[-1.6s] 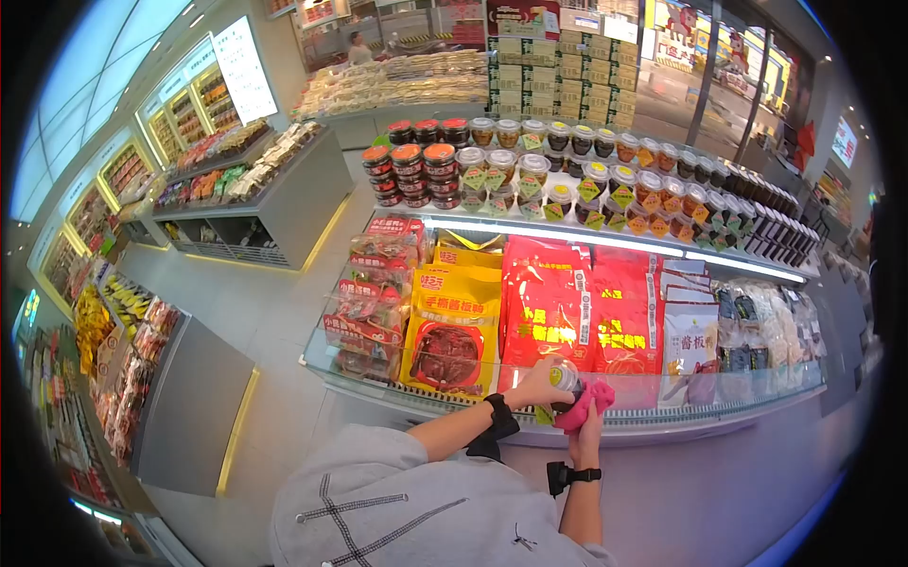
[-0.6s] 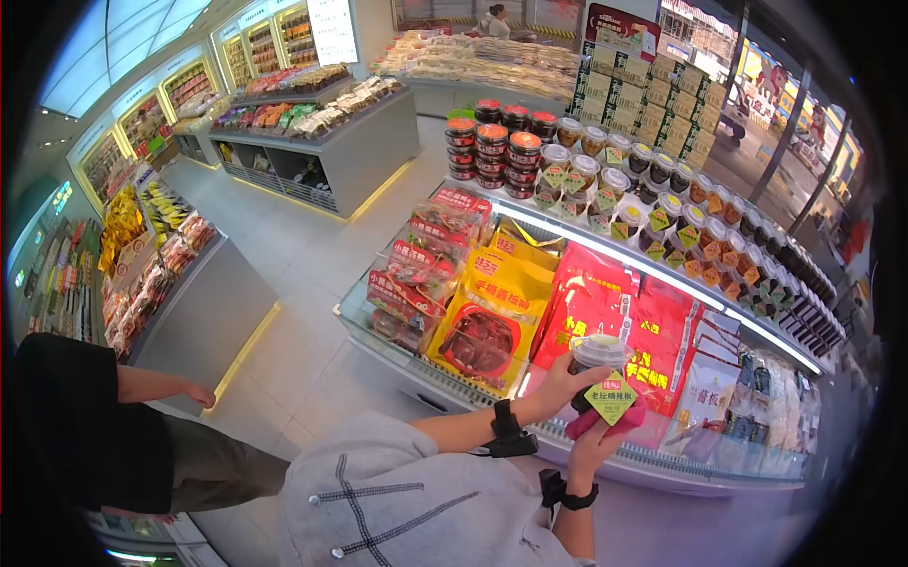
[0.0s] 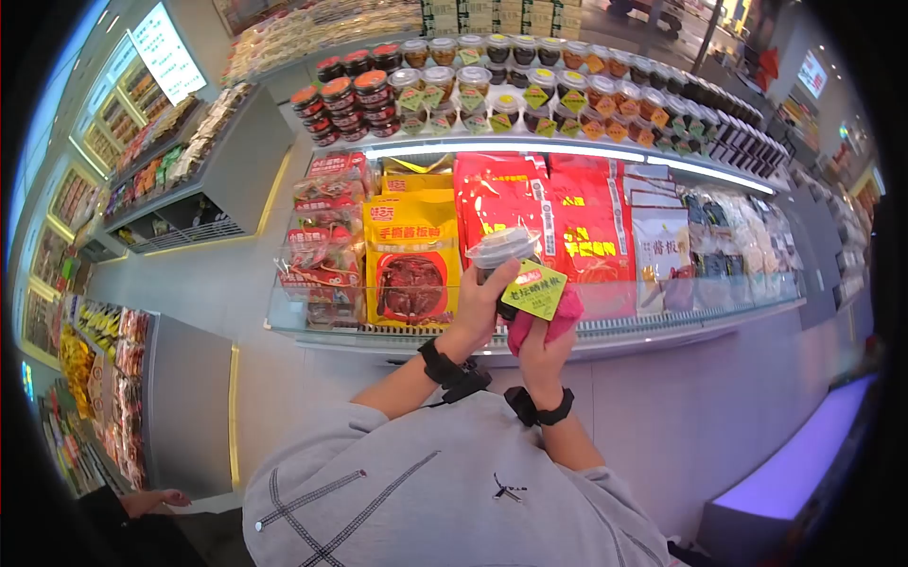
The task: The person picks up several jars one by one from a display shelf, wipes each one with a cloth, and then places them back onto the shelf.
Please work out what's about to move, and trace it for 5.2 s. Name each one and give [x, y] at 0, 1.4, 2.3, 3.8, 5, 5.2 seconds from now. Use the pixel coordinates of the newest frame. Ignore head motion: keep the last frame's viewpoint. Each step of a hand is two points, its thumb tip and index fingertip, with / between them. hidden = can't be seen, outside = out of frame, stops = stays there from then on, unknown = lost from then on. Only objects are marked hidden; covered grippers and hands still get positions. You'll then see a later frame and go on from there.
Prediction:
dark pickle jar with clear lid and green tag: [506, 269] [545, 299] [473, 305] [357, 220] [356, 225] [363, 231]
pink cloth: [546, 318] [590, 323] [528, 324] [411, 246] [367, 211] [359, 211]
left hand: [512, 262]/[518, 252] [555, 293]/[553, 273] [498, 304]/[487, 274] [371, 228]/[354, 208] [368, 245]/[357, 197] [379, 247]/[366, 201]
right hand: [541, 309]/[547, 291] [596, 306]/[591, 291] [514, 339]/[524, 316] [406, 245]/[407, 232] [359, 210]/[367, 192] [353, 215]/[359, 196]

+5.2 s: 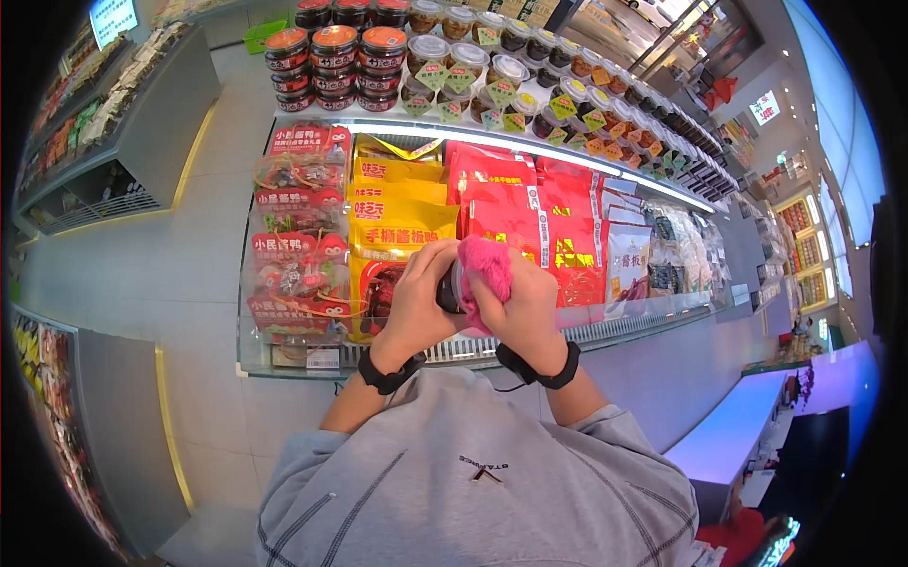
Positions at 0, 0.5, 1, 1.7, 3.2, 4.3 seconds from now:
dark pickle jar with clear lid and green tag: [455, 288] [469, 323] [471, 300] [555, 304] hidden hidden
pink cloth: [485, 276] [511, 262] [473, 240] [432, 260] [340, 279] [364, 275]
left hand: [478, 311]/[464, 246] [454, 376]/[486, 286] [470, 348]/[479, 276] [452, 300]/[433, 278] [338, 248]/[312, 282] [378, 260]/[351, 268]
right hand: [473, 279]/[481, 252] [525, 263]/[510, 261] [507, 289]/[509, 289] [581, 312]/[574, 325] [574, 155]/[566, 162] [523, 114]/[519, 116]

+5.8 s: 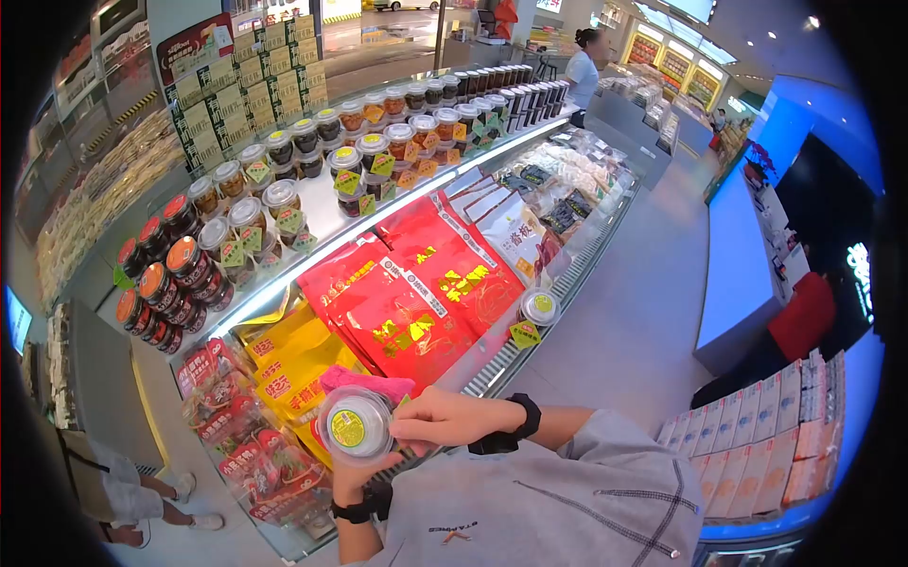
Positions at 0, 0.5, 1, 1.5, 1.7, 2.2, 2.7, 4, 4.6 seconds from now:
dark pickle jar with clear lid and green tag: [357, 427] [352, 412] [340, 402] [324, 400] [328, 403] [330, 392] [324, 403] [330, 411] [331, 424]
pink cloth: [366, 384] [364, 365] [369, 365] [378, 378] [384, 384] [361, 361] [363, 372] [379, 387] [397, 409]
left hand: [395, 458]/[366, 419] [382, 445]/[356, 401] [360, 427]/[321, 391] [350, 416]/[325, 393] [355, 418]/[327, 392] [364, 411]/[330, 379] [356, 414]/[306, 390] [371, 423]/[321, 390] [371, 443]/[304, 397]
right hand: [396, 429]/[415, 447] [384, 372]/[363, 363] [388, 390]/[377, 374] [390, 399]/[390, 381] [384, 413]/[389, 384] [369, 386]/[352, 367] [360, 395]/[347, 380] [381, 404]/[368, 372] [378, 394]/[363, 390]

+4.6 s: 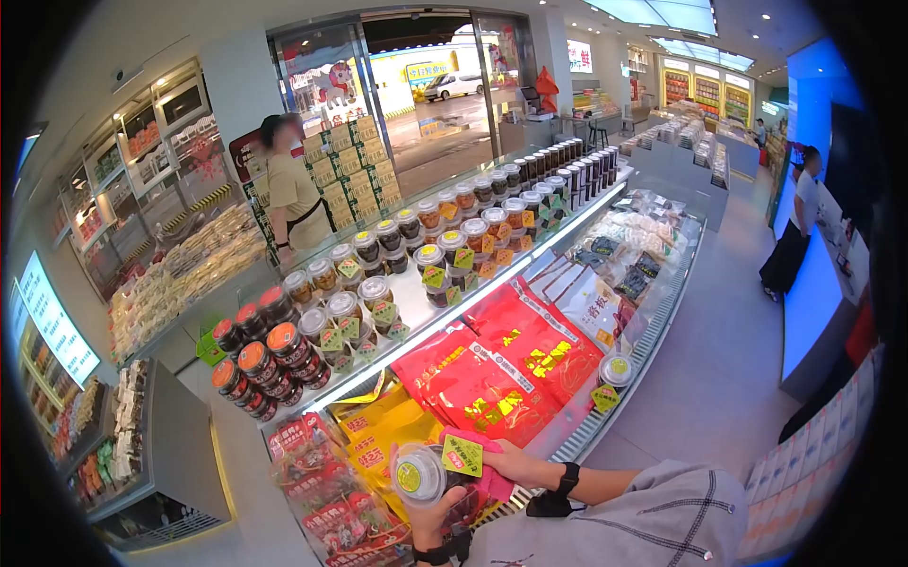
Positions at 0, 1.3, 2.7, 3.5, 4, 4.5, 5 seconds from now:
dark pickle jar with clear lid and green tag: [427, 475] [423, 466] [426, 473] [445, 471] [447, 469] [452, 470] [424, 471]
pink cloth: [487, 465] [466, 454] [467, 460] [497, 458] [499, 466] [514, 459] [499, 476]
left hand: [462, 490]/[404, 454] [453, 472]/[401, 454] [463, 479]/[396, 464] [489, 481]/[417, 456] [488, 474]/[417, 459] [486, 482]/[434, 452] [448, 484]/[402, 465]
right hand: [470, 452]/[456, 451] [460, 468]/[458, 439] [451, 437]/[431, 447] [474, 443]/[461, 452] [476, 455]/[464, 463] [499, 442]/[477, 450] [482, 465]/[473, 465]

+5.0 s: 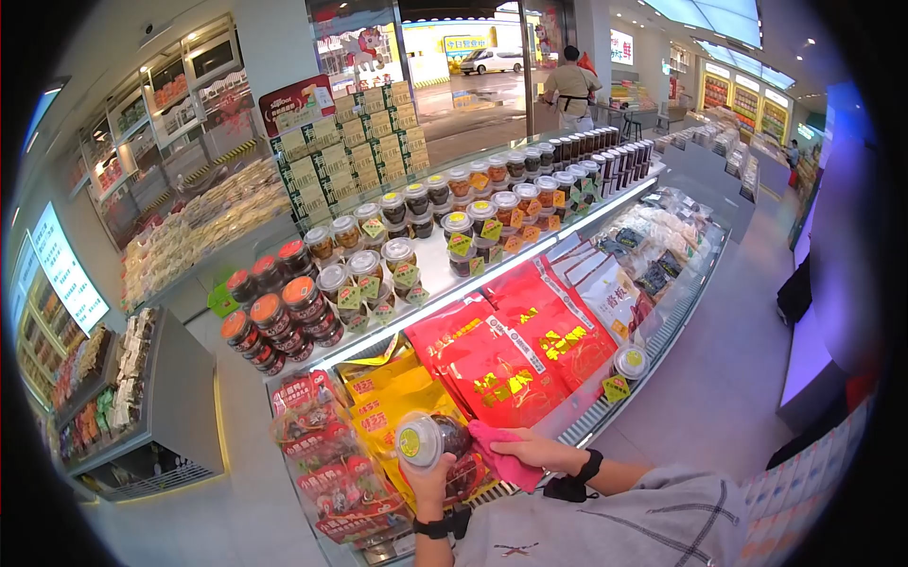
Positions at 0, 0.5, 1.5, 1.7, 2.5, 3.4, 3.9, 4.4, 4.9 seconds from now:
dark pickle jar with clear lid and green tag: [431, 441] [423, 478] outside outside outside outside outside outside outside
pink cloth: [506, 454] [479, 475] [481, 535] [480, 534] [443, 539] [403, 559] [421, 542] [436, 547] [445, 542]
left hand: [455, 456]/[409, 432] [457, 494]/[402, 462] [502, 565]/outside [493, 563]/outside outside outside [395, 561]/outside outside outside
right hand: [491, 440]/[481, 440] [450, 450]/[433, 464] [454, 524]/[436, 530] [445, 517]/[427, 525] [395, 532]/[393, 534] [375, 558]/[362, 550] [381, 541]/[368, 538] [390, 538]/[378, 534] [414, 528]/[398, 522]

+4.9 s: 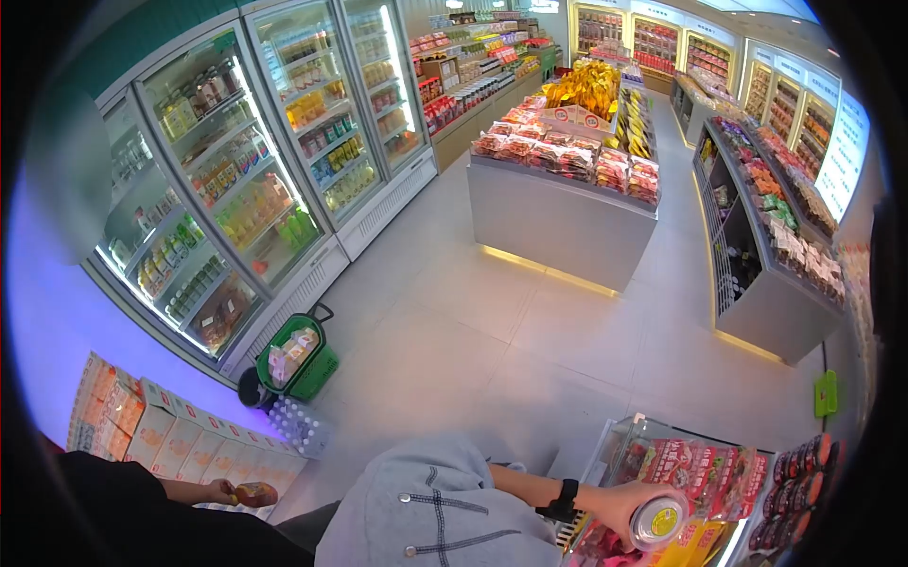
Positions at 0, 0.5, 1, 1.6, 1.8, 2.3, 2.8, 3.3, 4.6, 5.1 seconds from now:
dark pickle jar with clear lid and green tag: [655, 522] [534, 535] outside [303, 503] [284, 485] [306, 512] outside outside outside hidden
pink cloth: [603, 544] [545, 550] outside [382, 533] [364, 524] [334, 553] outside outside outside outside
left hand: [621, 551]/[681, 503] [522, 565]/[551, 510] outside/[476, 544] [302, 527]/[309, 482] [282, 509]/[290, 465] [293, 535]/[322, 500] outside outside outside outside
right hand: [638, 542]/[648, 531] [565, 538]/[553, 530] [516, 566]/[510, 554] [370, 517]/[361, 513] [357, 512]/[346, 508] [324, 541]/[327, 531] outside outside outside unknown

